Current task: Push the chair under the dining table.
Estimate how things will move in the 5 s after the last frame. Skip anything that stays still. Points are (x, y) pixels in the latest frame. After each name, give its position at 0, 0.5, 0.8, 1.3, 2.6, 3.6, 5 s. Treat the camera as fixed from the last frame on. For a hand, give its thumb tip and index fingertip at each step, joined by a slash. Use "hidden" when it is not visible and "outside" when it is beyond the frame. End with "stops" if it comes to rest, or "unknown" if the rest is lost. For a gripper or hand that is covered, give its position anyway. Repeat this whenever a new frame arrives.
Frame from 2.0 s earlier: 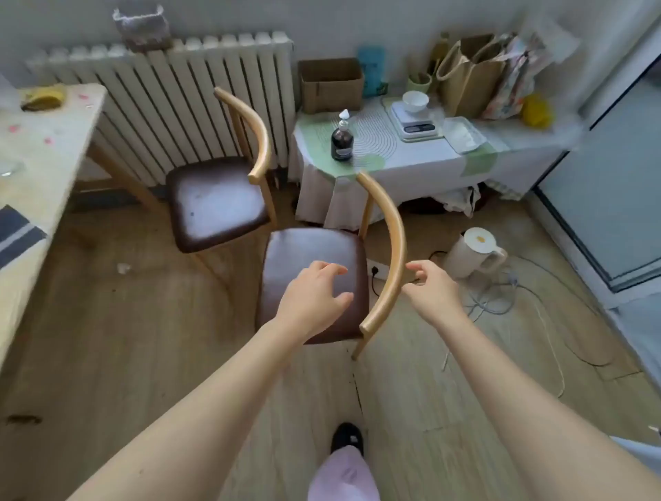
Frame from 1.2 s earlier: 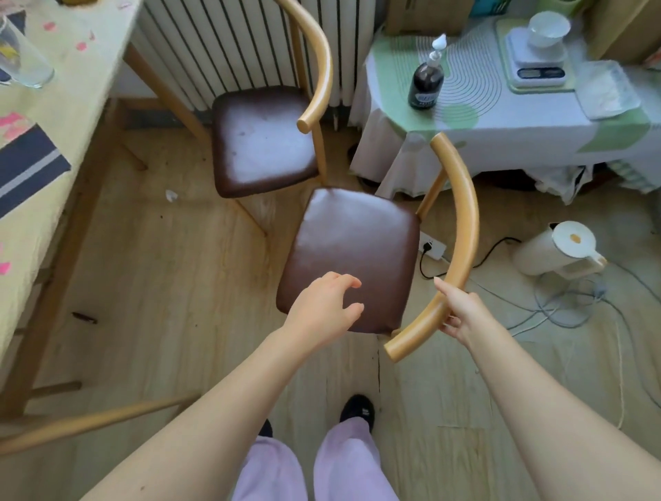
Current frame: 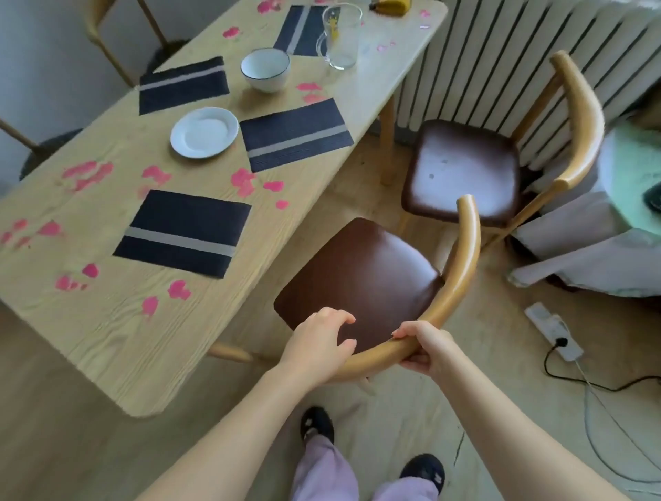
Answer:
wooden chair with brown seat: (384, 291) (325, 274) (316, 264) (314, 238) stops
wooden chair with brown seat: (491, 170) (491, 170) (491, 170) (491, 170) (491, 170) (462, 169) (395, 138)
left hand: (354, 335)/(356, 314) (285, 302)/(293, 284) (257, 274)/(267, 260) (262, 275)/(272, 257) (542, 108)/(546, 96) (472, 127)/(470, 120) (367, 160)/(361, 153)
right hand: (393, 340)/(398, 335) (316, 309)/(344, 308) (304, 296)/(325, 297) (309, 282)/(340, 277) (599, 131)/(612, 128) (504, 161)/(528, 170) (402, 138)/(420, 142)

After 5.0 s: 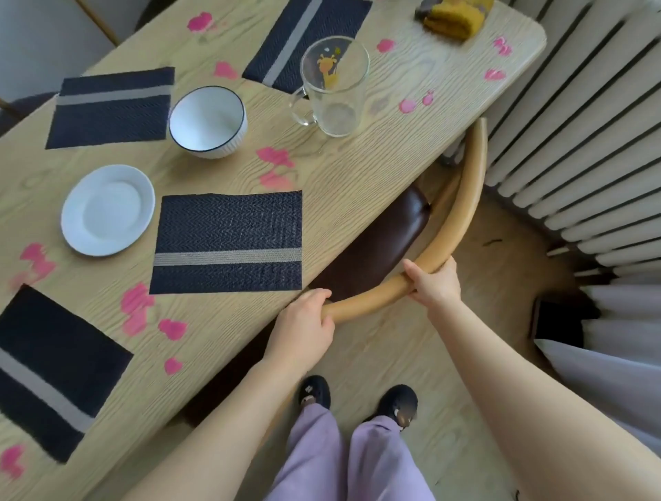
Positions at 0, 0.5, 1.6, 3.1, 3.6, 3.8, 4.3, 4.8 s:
wooden chair with brown seat: (227, 384) (237, 386) (252, 384) outside (231, 452) (237, 443) (229, 462) (233, 441)
wooden chair with brown seat: (403, 238) (399, 233) (402, 233) (364, 284) stops
left hand: (327, 311)/(329, 285) (312, 388)/(294, 365) (334, 405)/(314, 376) outside/(182, 473) outside/(175, 488) outside/(174, 478) outside/(156, 482) outside
right hand: (405, 258)/(434, 258) (371, 294)/(383, 300) (389, 301)/(400, 305) outside/(291, 495) (220, 492)/(285, 479) outside/(283, 480) (224, 498)/(296, 480) outside

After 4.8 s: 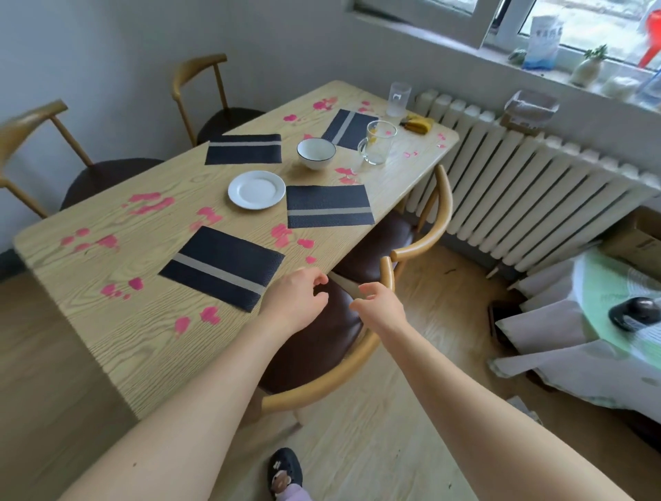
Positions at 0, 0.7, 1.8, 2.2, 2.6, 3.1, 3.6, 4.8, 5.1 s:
wooden chair with brown seat: (88, 178) (88, 178) (88, 178) (88, 178) (88, 178) (100, 189) (141, 205) (212, 277) (228, 283)
left hand: (326, 287)/(326, 274) (163, 260)/(171, 245) outside outside outside (4, 150)/outside (30, 160)/(26, 135) (95, 197)/(115, 167) (91, 166)/(109, 145)
right hand: (355, 301)/(360, 285) (213, 260)/(197, 254) outside outside outside (21, 131)/(16, 129) (59, 147)/(55, 145) (108, 170)/(108, 167) (98, 162)/(99, 159)

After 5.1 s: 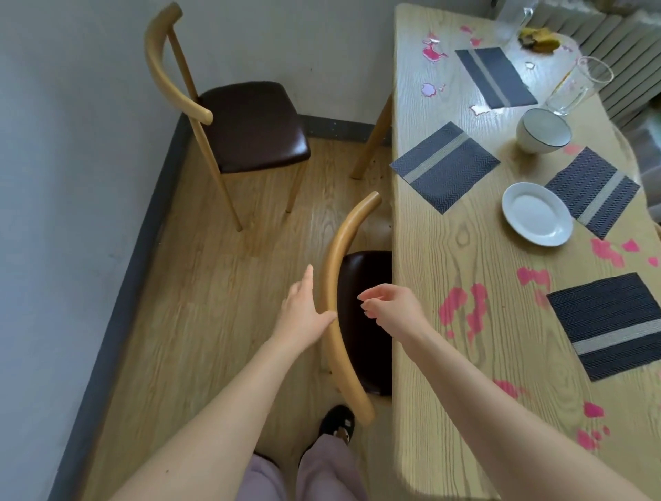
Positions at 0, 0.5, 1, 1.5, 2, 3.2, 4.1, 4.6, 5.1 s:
wooden chair with brown seat: (353, 315) (353, 315) (353, 315) (353, 315) (353, 315) (353, 315) (353, 315) (353, 315) (345, 349)
wooden chair with brown seat: (236, 124) (236, 124) (236, 124) (236, 124) (231, 113) (266, 137) (348, 144) (365, 127) (364, 119)
left hand: (336, 310)/(307, 261) (239, 256)/(232, 215) (160, 163)/(144, 120) (186, 66)/(168, 39) (187, 57)/(157, 27) (226, 115)/(203, 106) (335, 146)/(312, 137) (359, 133)/(336, 127) (353, 154)/(337, 164)
right hand: (369, 301)/(358, 295) (286, 243)/(271, 237) (209, 166)/(195, 163) (234, 72)/(222, 69) (221, 62)/(213, 58) (273, 99)/(267, 97) (363, 152)/(356, 151) (373, 170)/(365, 170) (349, 206)/(373, 216)

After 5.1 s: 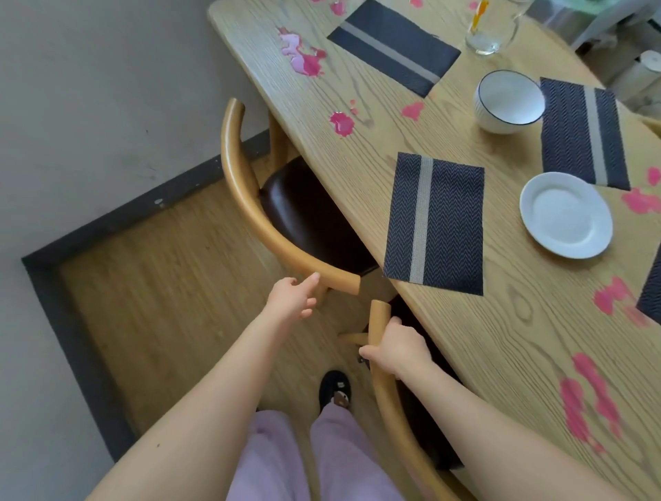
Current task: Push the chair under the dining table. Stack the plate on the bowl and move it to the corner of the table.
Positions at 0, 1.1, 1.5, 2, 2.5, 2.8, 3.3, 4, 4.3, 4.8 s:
wooden chair with brown seat: (413, 403) (400, 398) (399, 390) (401, 392) (397, 397) (398, 395) (421, 427) stops
wooden chair with brown seat: (291, 212) (294, 216) (297, 216) (279, 214) (280, 215) (281, 215) (276, 222) stops
left hand: (317, 273)/(297, 281) (331, 285)/(336, 267) (328, 287)/(334, 270) (331, 285)/(333, 269) (335, 286)/(334, 273) (334, 287)/(334, 272) (335, 283)/(339, 247) (399, 355)/(398, 303) (505, 490)/(499, 414) outside
right hand: (364, 345)/(392, 327) (351, 348)/(372, 329) (348, 342)/(372, 321) (345, 342)/(373, 320) (343, 349)/(370, 326) (343, 348)/(370, 323) (363, 319)/(365, 316) (463, 372)/(445, 377) (579, 500)/(553, 500) outside

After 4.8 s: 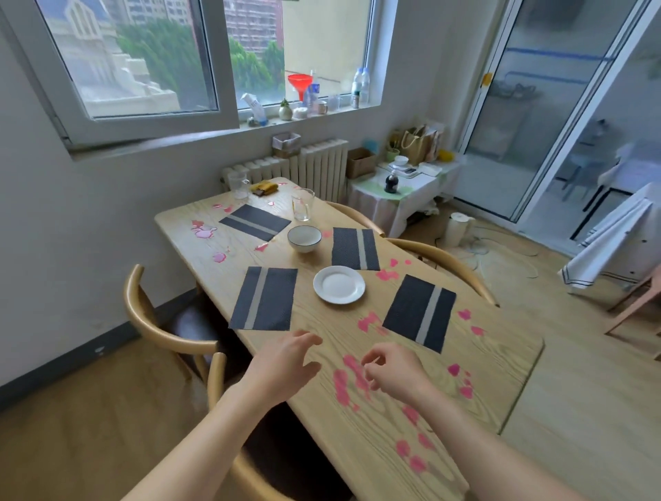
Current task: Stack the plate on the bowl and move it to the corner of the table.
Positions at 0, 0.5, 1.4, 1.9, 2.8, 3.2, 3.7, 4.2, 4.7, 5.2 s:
small white plate: (339, 285) (339, 285) (339, 285) (341, 285) (353, 261) (395, 245) (385, 245) (353, 255) (330, 269) (333, 260)
left hand: (323, 356)/(325, 329) (472, 346)/(458, 324) (380, 267)/(357, 260) (360, 283)/(333, 285) (371, 259)/(358, 264) (415, 237)/(404, 242) (404, 237)/(396, 245) (370, 249)/(361, 256) (344, 265)/(338, 268) (346, 253)/(340, 259)
right hand: (371, 368)/(359, 367) (531, 333)/(522, 333) (440, 247)/(437, 248) (389, 249)/(378, 250) (414, 228)/(409, 230) (444, 204)/(442, 206) (419, 200)/(417, 203) (375, 210)/(374, 214) (318, 231)/(324, 232) (326, 218)/(322, 222)

